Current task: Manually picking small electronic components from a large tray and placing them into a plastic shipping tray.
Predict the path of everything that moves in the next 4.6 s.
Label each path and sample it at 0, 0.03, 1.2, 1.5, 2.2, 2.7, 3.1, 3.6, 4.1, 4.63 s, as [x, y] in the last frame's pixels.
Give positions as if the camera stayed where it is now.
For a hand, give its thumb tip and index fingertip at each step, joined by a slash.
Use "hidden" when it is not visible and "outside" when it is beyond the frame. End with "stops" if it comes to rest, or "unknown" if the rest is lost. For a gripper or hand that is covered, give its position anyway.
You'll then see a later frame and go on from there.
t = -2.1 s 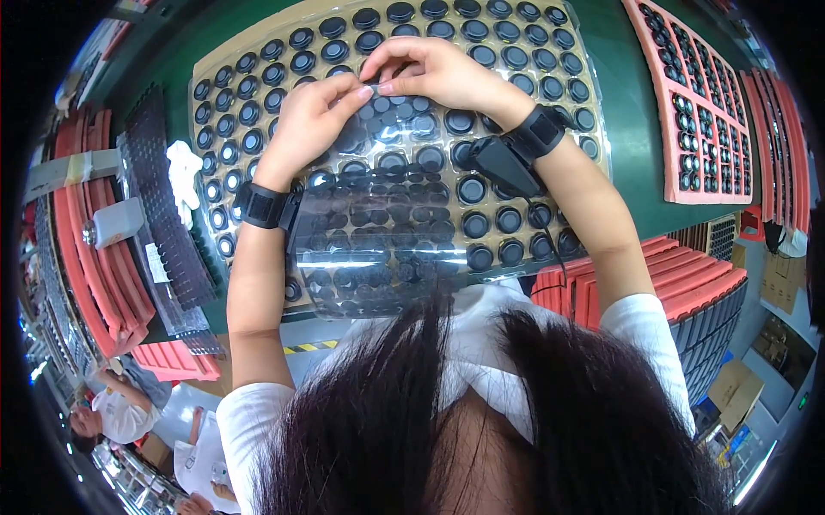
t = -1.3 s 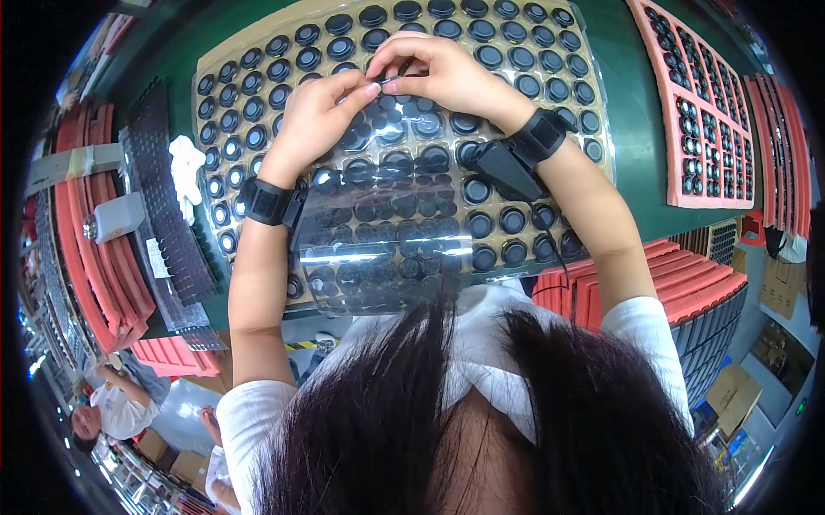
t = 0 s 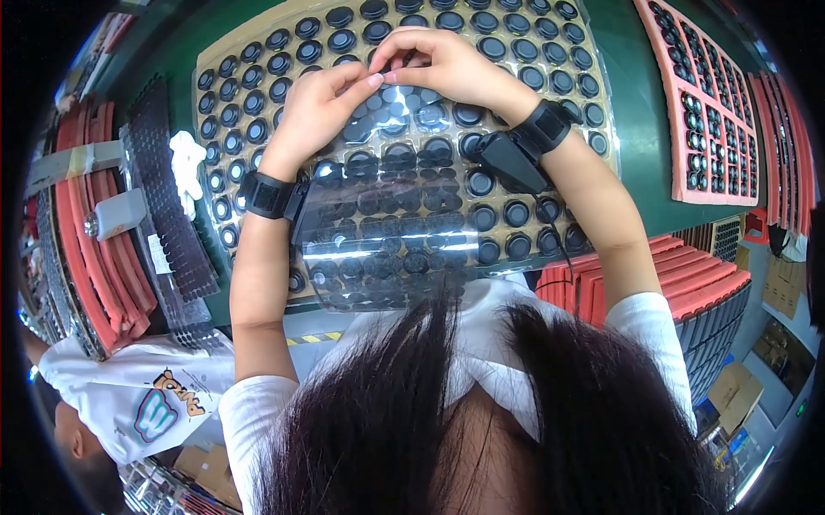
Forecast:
small black adhesive dot: hidden hidden hidden hidden hidden [396, 43] [392, 41] [477, 44] [570, 42] [552, 20]

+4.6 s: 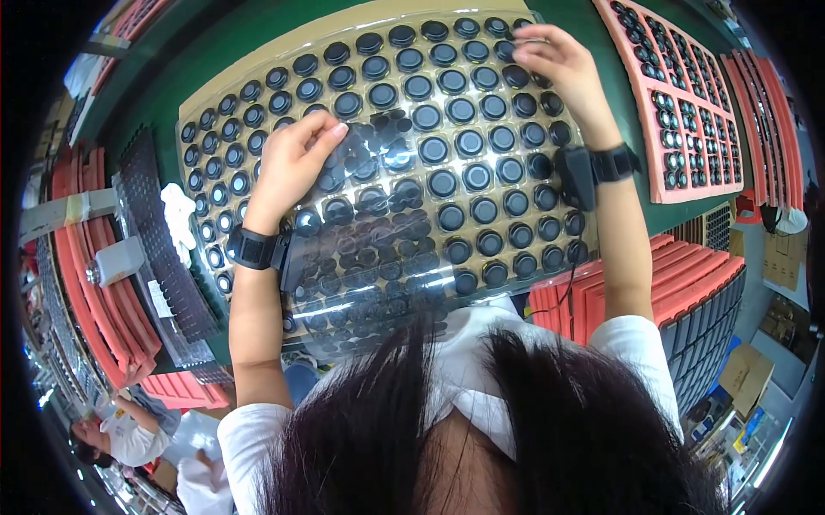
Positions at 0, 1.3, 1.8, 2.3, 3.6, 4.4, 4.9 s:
small black adhesive dot: [513, 41] [468, 11] [469, 12] [464, 14] [503, 20] [493, 24] [491, 25]
right hand: [520, 58]/[516, 38] [476, 23]/[474, 9] [476, 25]/[474, 10] [474, 22]/[469, 3] [505, 27]/[506, 17] [501, 29]/[502, 24] [498, 29]/[500, 25]

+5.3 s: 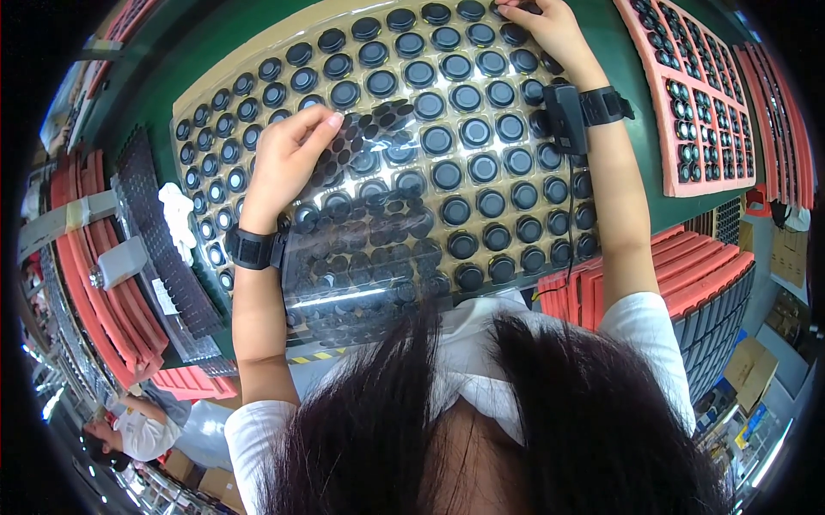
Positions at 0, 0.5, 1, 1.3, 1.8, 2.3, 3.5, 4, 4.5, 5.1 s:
right hand: [503, 11]/[506, 7] [505, 12]/[507, 7] [503, 9]/[504, 6] [503, 10]/[504, 7] [502, 9]/[502, 4] [502, 1]/outside [499, 6]/outside [497, 7]/outside stops

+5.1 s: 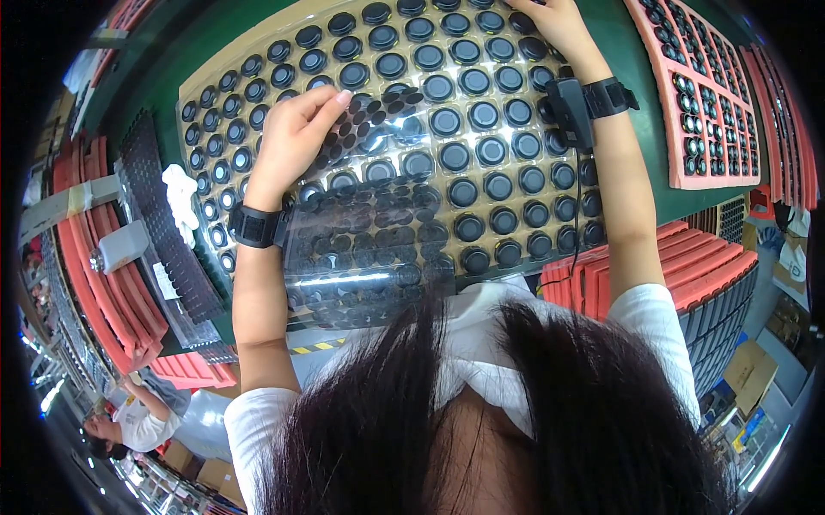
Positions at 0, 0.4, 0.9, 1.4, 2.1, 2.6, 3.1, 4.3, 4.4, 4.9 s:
left hand: [345, 97]/[335, 115] [347, 98]/[337, 117] [347, 97]/[336, 117] [353, 107]/[334, 121] [362, 122]/[348, 121] [352, 110]/[347, 101] [358, 115]/[348, 114] stops
right hand: outside outside outside outside [366, 126]/[330, 72] [383, 103]/[345, 71] [382, 113]/[343, 77] [389, 100]/[357, 72] [390, 100]/[359, 72] [393, 121]/[354, 95]

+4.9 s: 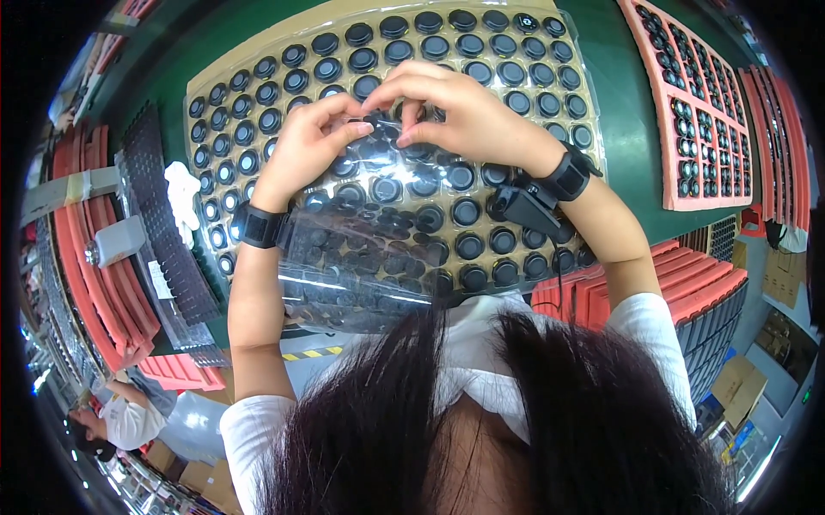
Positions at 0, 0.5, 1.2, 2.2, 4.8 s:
small black adhesive dot: hidden [444, 26] [443, 48] stops
left hand: [369, 127]/[362, 122] [367, 126]/[360, 121] [369, 124]/[364, 120] [361, 109]/[361, 121] unknown
right hand: [404, 136]/[369, 107] [453, 58]/[444, 27] [455, 52]/[447, 44] stops

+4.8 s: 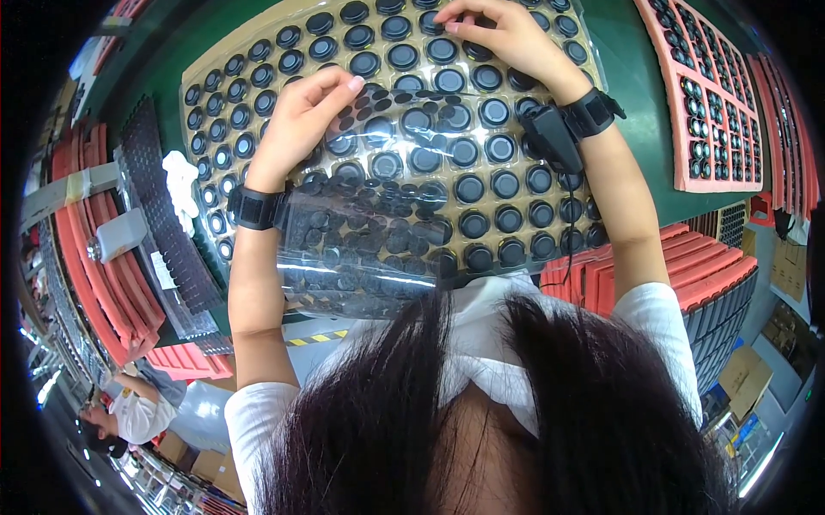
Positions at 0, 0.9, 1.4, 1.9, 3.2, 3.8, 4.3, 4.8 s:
clear plastic sheet of black adhesive dots: hidden [370, 200] [369, 201] [363, 206] [384, 204] stops
right hand: [451, 28]/[443, 20] [449, 28]/[442, 22] [451, 28]/[443, 22] [450, 31]/[442, 23] [387, 97]/[400, 83] [391, 104]/[396, 84] [391, 102]/[402, 80] [392, 101]/[402, 75]

